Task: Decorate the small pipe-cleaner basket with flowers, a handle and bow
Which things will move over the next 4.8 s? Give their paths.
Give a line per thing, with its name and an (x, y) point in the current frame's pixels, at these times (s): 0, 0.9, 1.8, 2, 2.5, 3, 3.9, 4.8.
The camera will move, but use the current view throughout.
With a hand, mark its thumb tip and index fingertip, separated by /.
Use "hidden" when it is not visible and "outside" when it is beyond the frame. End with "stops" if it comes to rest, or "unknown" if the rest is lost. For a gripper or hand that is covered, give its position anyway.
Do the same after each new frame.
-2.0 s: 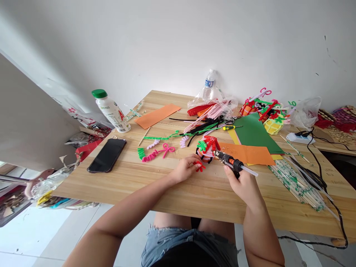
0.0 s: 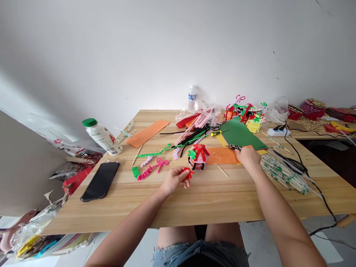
red pipe-cleaner flower: (187, 174) (194, 180) (192, 175) (192, 176) (193, 173) (195, 168) (200, 154) (200, 156)
left hand: (191, 170)/(190, 175) (198, 174)/(196, 178) (196, 171)/(194, 178) (195, 172)/(194, 177) (193, 172)/(196, 172) (195, 167)/(194, 167) (198, 153)/(198, 154) (197, 155)/(200, 153)

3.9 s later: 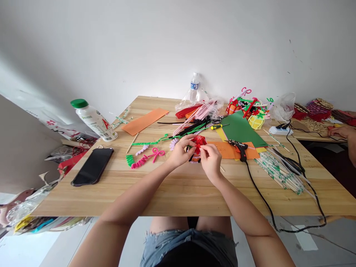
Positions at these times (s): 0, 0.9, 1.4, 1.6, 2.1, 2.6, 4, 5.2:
left hand: (196, 147)/(196, 148) (195, 149)/(199, 146) (195, 149)/(199, 146) (195, 149)/(199, 147) (199, 153)/(200, 147) (202, 155)/(201, 146) stops

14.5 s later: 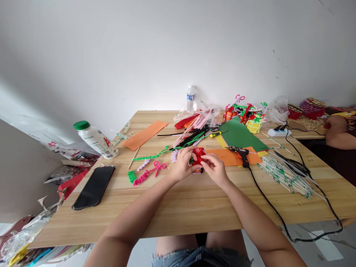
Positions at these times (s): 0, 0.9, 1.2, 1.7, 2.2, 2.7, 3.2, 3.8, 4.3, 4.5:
red pipe-cleaner flower: (199, 158) (198, 157) (198, 157) (198, 157) (199, 158) (199, 159) (196, 156) (190, 155) stops
left hand: (202, 165)/(196, 161) (202, 165)/(196, 161) (202, 165)/(195, 161) (201, 165)/(195, 161) (201, 165)/(196, 161) (202, 170)/(196, 158) (194, 164)/(187, 147) (191, 171)/(189, 146) (184, 171)/(184, 149) (146, 153)/(146, 148)
right hand: (202, 162)/(200, 159) (202, 162)/(200, 159) (202, 162)/(200, 159) (202, 161)/(200, 159) (203, 161)/(201, 159) (204, 163)/(203, 157) (208, 159)/(205, 154) (209, 161)/(206, 152) (211, 161)/(207, 157) (215, 157)/(212, 155)

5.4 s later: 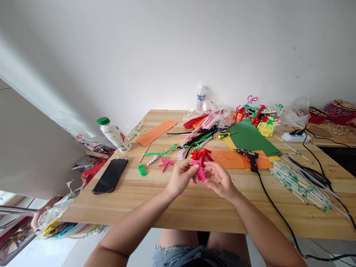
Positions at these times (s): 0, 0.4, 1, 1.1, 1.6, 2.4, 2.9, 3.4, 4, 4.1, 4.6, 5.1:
hot-pink coiled pipe cleaner: (199, 171) (204, 171) (205, 178) (204, 177) (203, 177) (202, 175) (201, 173) (198, 172) (199, 172) (199, 173) (200, 176) (200, 179)
left hand: (197, 165)/(197, 168) (197, 167)/(202, 174) (207, 178)/(206, 186) (206, 178)/(204, 187) (207, 177)/(205, 186) (208, 178)/(209, 186) (205, 176)/(206, 184) (203, 173)/(203, 183) (204, 174)/(202, 185) (204, 174)/(203, 185) (205, 177)/(203, 189) (208, 182)/(201, 195)
right hand: (206, 176)/(204, 165) (208, 173)/(206, 169) (205, 178)/(202, 174) (205, 177)/(202, 175) (206, 175)/(204, 177) (205, 174)/(204, 176) (205, 174)/(204, 175) (205, 175)/(202, 175) (205, 177)/(200, 177) (205, 175)/(202, 175) (206, 176)/(201, 173) (206, 179)/(201, 179)

